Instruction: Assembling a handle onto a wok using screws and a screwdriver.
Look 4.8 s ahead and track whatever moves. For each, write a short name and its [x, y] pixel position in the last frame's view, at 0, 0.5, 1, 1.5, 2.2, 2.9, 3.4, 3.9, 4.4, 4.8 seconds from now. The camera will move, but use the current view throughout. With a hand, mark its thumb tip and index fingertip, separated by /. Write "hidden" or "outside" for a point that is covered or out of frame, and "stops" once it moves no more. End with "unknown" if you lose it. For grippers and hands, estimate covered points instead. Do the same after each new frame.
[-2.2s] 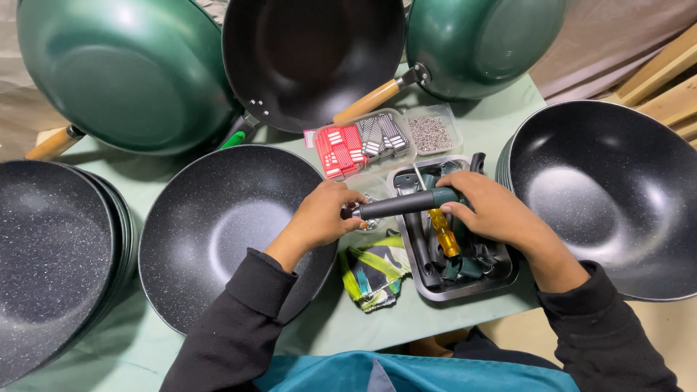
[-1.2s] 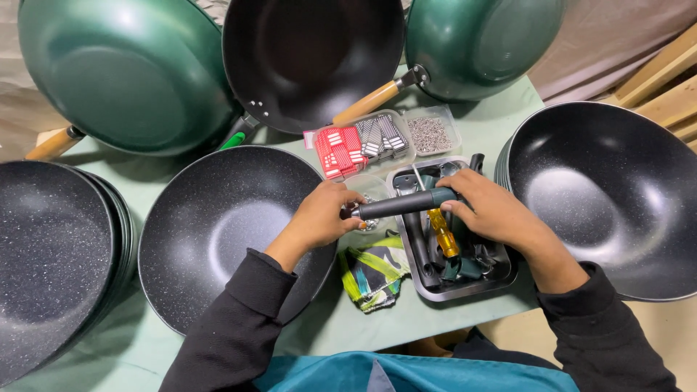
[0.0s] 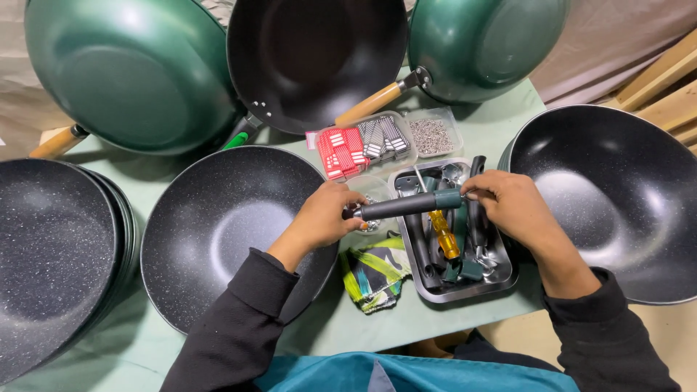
right hand: [469, 193]/[461, 189] [479, 196]/[462, 191] [472, 187]/[467, 180] [467, 203]/[464, 187] [467, 206]/[463, 186] [464, 191]/[462, 191] [467, 206]/[466, 191] [466, 205]/[467, 191] [464, 197]/[463, 192] [466, 195]/[465, 184]

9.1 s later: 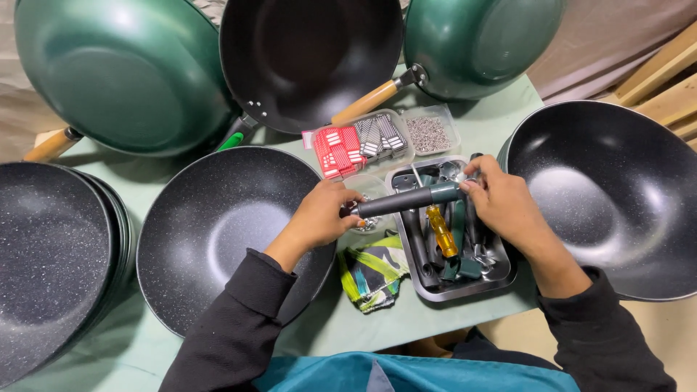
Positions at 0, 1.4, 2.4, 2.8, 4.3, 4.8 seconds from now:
right hand: [467, 185]/[467, 173] [462, 186]/[464, 190] [466, 204]/[463, 181] [464, 187]/[462, 190] [466, 198]/[464, 185] [462, 197]/[461, 181]

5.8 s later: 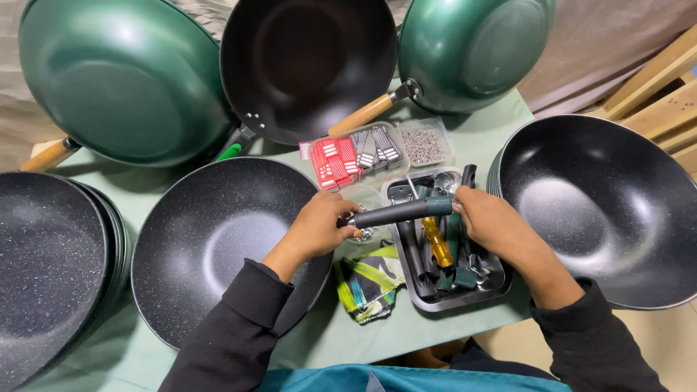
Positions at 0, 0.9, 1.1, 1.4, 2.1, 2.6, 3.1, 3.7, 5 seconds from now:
right hand: [459, 207]/[463, 205] [462, 203]/[456, 201] [459, 201]/[455, 198] [457, 209]/[456, 195] [458, 196]/[459, 190] [458, 212]/[458, 196] [457, 200]/[458, 189] [456, 199]/[459, 208] [454, 212]/[453, 200]

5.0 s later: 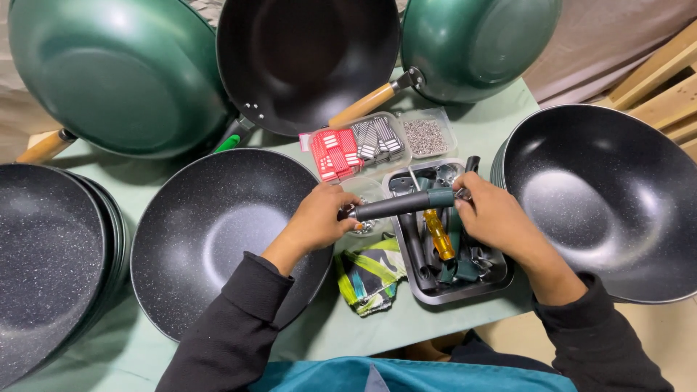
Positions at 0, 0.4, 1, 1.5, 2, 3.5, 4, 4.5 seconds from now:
right hand: [457, 204]/[456, 192] [462, 199]/[458, 187] [461, 185]/[460, 186] [461, 191]/[453, 190] [460, 196]/[445, 182] [469, 190]/[457, 181] [462, 202]/[457, 191] [458, 194]/[459, 188]

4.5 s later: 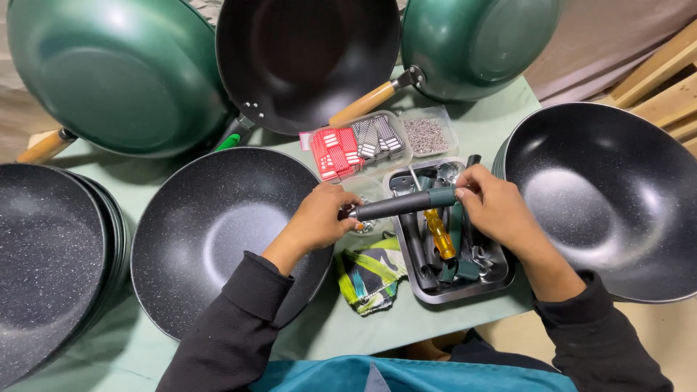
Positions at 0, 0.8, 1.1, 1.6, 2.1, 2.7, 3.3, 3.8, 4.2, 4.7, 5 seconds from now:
right hand: [459, 193]/[459, 186] [461, 191]/[456, 191] [461, 191]/[455, 182] [459, 198]/[458, 187] [459, 190]/[453, 182] [460, 197]/[458, 187] [457, 200]/[457, 187] [463, 190]/[454, 185] [472, 185]/[456, 185] [465, 192]/[457, 193] [461, 206]/[456, 187]

